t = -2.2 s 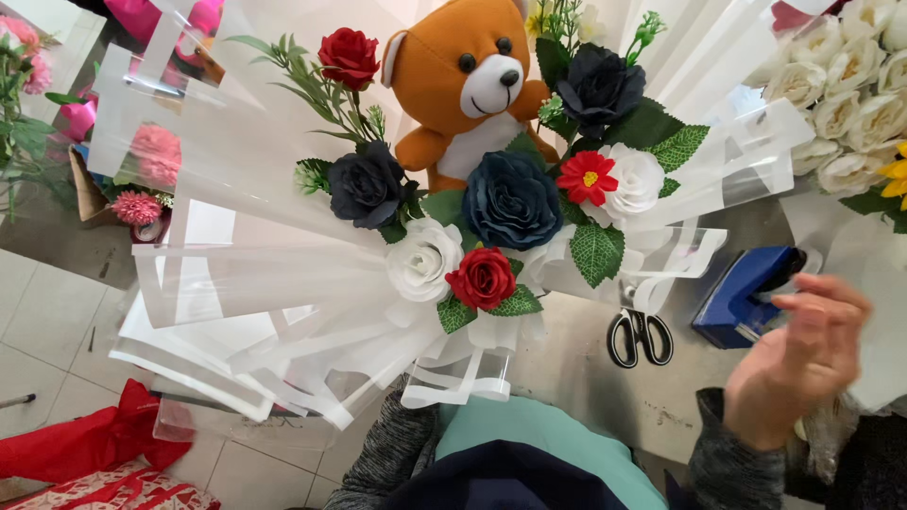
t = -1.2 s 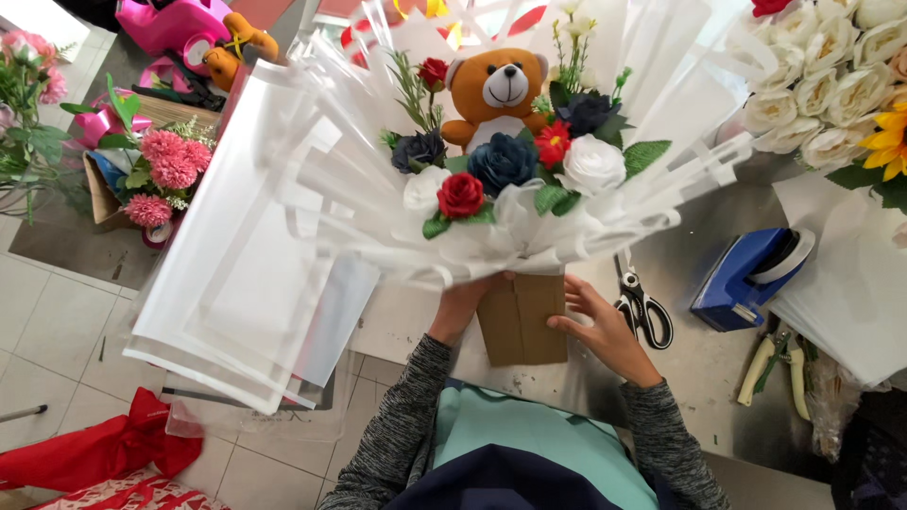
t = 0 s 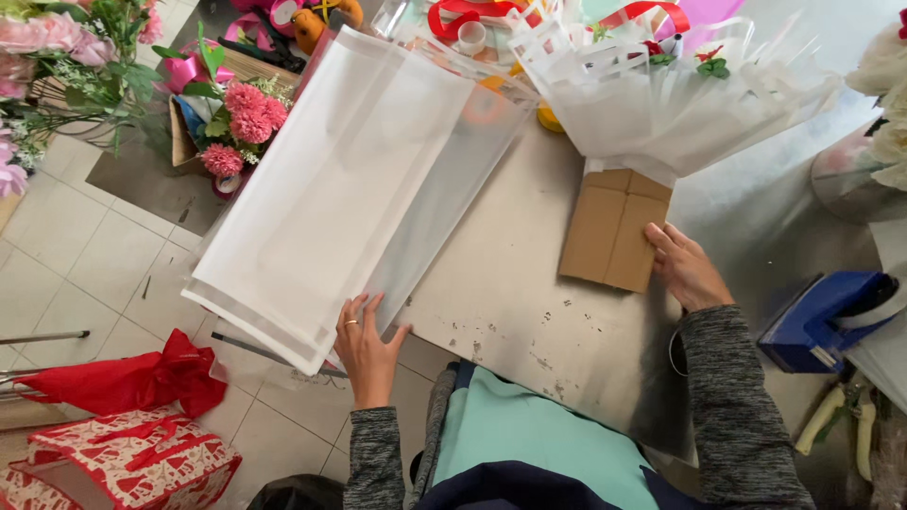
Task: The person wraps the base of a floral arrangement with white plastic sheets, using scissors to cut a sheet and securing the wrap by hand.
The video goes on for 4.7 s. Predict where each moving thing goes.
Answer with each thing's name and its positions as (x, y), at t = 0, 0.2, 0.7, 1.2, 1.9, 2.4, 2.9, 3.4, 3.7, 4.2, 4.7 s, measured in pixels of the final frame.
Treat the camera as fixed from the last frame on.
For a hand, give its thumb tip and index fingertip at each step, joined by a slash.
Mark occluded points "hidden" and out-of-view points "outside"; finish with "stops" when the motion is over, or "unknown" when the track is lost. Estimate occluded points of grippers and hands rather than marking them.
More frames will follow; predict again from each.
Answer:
translucent white plastic sheet: (404, 205) (394, 193) (393, 146) (314, 156) (328, 103) (423, 166) (472, 169) (482, 149) (460, 104) (470, 187) (523, 214)
left hand: (408, 336)/(383, 305) (388, 329)/(381, 314) (372, 313)/(382, 302) (346, 335)/(308, 342) (264, 259)/(297, 231) (331, 331)/(335, 325) (380, 271)/(397, 295) (415, 246)/(412, 252) (395, 257)/(391, 259) (396, 291)/(433, 289) (478, 314)/(472, 306)
right hand: (646, 229)/(648, 221) (651, 213)/(653, 215) (475, 287)/(472, 238) (398, 269)/(391, 262) (420, 252)/(387, 247) (479, 303)/(487, 297) (524, 276)/(517, 280) (536, 268)/(539, 267) (490, 320)/(480, 301) (514, 243)/(517, 238) (505, 274)/(529, 264)

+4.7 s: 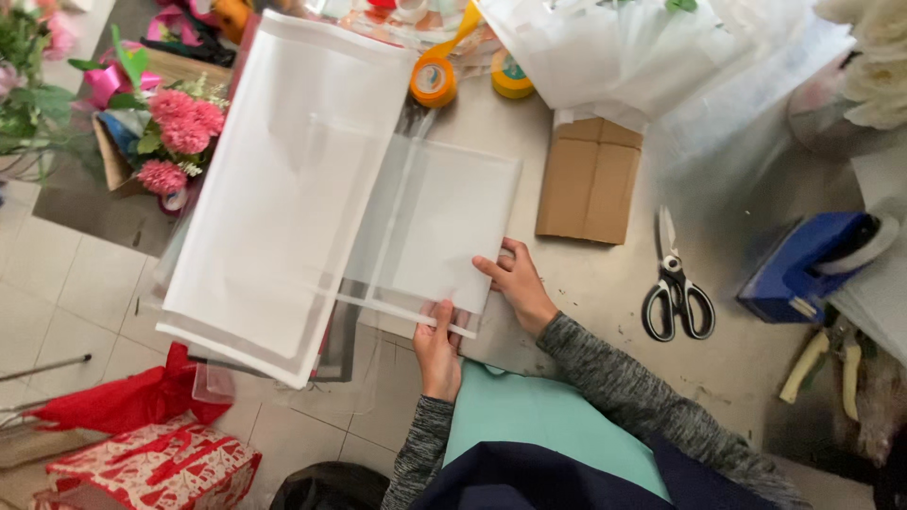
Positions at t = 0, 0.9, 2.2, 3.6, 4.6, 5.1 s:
translucent white plastic sheet: (432, 234) (433, 204) (427, 206) (438, 217) (440, 220) (476, 244)
black and white scissors: (673, 276) (678, 281) (555, 350) (550, 305) (538, 260) (605, 181)
left hand: (449, 306)/(442, 297) (459, 273)/(472, 262) (471, 257)/(482, 247) (487, 254)/(496, 249) (490, 269)/(526, 285) (502, 330)/(513, 311)
right hand: (469, 263)/(496, 246) (675, 311)/(685, 300) (587, 372)/(553, 388) (589, 319)/(532, 335) (562, 264)/(520, 288) (633, 191)/(582, 212)

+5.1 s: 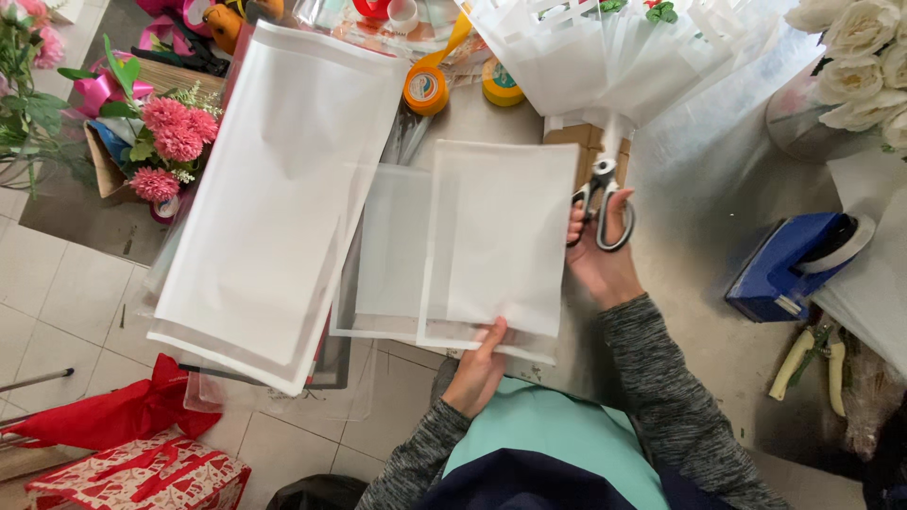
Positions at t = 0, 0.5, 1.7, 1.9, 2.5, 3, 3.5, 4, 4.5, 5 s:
translucent white plastic sheet: (475, 248) (457, 259) (547, 257) (582, 249) (634, 247) (628, 264) (606, 278) (608, 264) (606, 263) (574, 243)
black and white scissors: (602, 184) (674, 247) (701, 250) stops
left hand: (502, 333)/(512, 315) (491, 320)/(512, 313) (434, 313)/(441, 308) (441, 290)/(464, 289) (498, 270)/(503, 273) (503, 267)/(515, 252) (482, 266)/(506, 255) (491, 272)/(501, 256) (490, 270)/(501, 256) (458, 262)/(471, 248)
right hand: (630, 194)/(581, 215) (671, 285)/(705, 272) (635, 272)/(645, 277) (673, 273)/(698, 262) (791, 266)/(799, 244) (751, 284)/(811, 223) (605, 321)/(597, 288) (605, 293)/(598, 259) (598, 288)/(595, 256) (710, 298)/(726, 283)

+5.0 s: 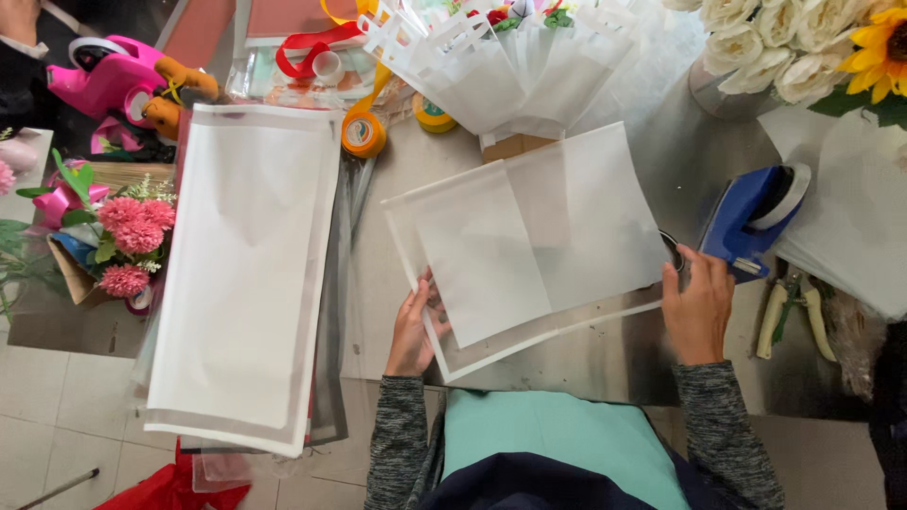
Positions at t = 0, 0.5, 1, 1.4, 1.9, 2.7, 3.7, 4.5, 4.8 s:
translucent white plastic sheet: (527, 248) (521, 246) (488, 255) (487, 259) (489, 261) (502, 252) (511, 262) (552, 277) (546, 267)
left hand: (421, 291)/(432, 273) (414, 294)/(427, 277) (432, 287)/(444, 268) (438, 290)/(451, 275) (447, 286)/(459, 278) (449, 268)/(464, 263) (459, 267)/(469, 269) (467, 281)/(469, 258) (440, 283)/(469, 258)
right hand: (667, 272)/(679, 255) (646, 292)/(669, 298) (520, 358)/(526, 359) (482, 373)/(485, 372) (468, 396)/(475, 366) (549, 290)/(544, 273) (562, 310)/(567, 294) (580, 289)/(584, 281) (569, 288)/(575, 259)

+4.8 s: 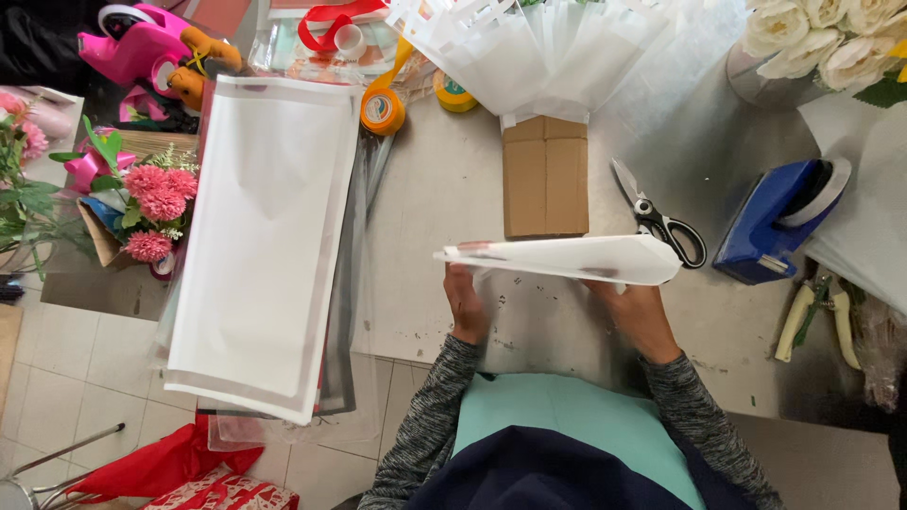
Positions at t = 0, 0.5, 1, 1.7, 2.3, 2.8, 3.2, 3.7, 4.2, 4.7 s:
translucent white plastic sheet: (560, 261) (564, 251) (562, 254) (563, 252) (559, 232) (556, 247) (557, 245) (556, 246) (562, 241) (563, 241)
left hand: (451, 271)/(482, 248) (460, 271)/(475, 259) (463, 274)/(463, 248) (470, 268)/(475, 258) (484, 238)/(495, 245) (487, 238)/(498, 240) (489, 239)/(501, 241) (476, 239)/(495, 241) (493, 256)/(496, 240) (496, 256)/(496, 238)
right hand: (582, 284)/(590, 254) (592, 286)/(598, 256) (589, 286)/(597, 255) (589, 292)/(607, 247) (599, 287)/(603, 260) stops

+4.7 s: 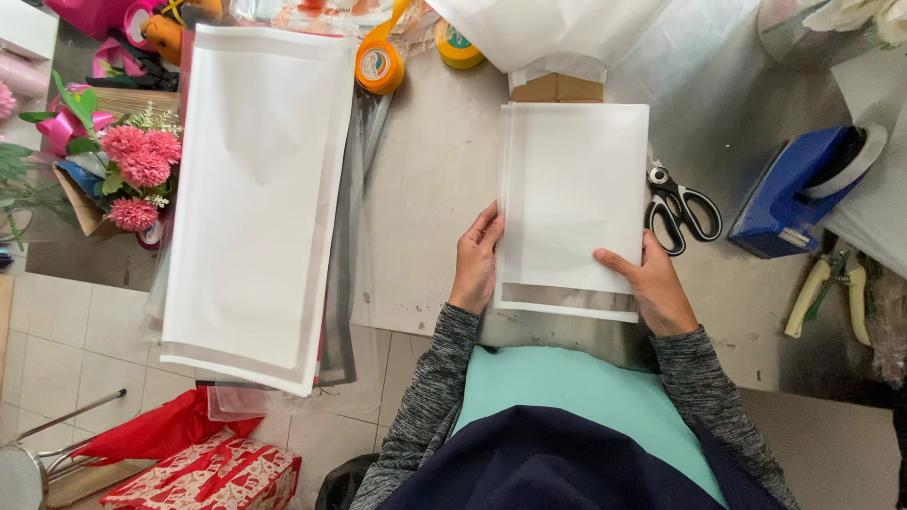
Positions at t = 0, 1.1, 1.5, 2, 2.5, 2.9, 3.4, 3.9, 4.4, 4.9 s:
translucent white plastic sheet: (572, 210) (576, 208) (573, 212) (573, 213) (578, 214) (586, 216) (584, 213) (585, 201) (553, 151) (536, 169)
left hand: (501, 226)/(501, 206) (506, 222)/(497, 206) (505, 222)/(497, 205) (501, 219)/(495, 202) (507, 219)/(502, 191) (516, 217)/(515, 190) (528, 217)/(510, 188) (523, 209)/(506, 185) (466, 195)/(472, 168) (520, 240)/(547, 231)
right hand: (590, 255)/(614, 238) (599, 262)/(625, 230) (592, 266)/(637, 220) (591, 266)/(643, 219) (596, 267)/(650, 219) (603, 271)/(659, 219) (620, 257)/(663, 214) (622, 250)/(628, 235) (603, 201)/(608, 187) (637, 198)/(656, 178)

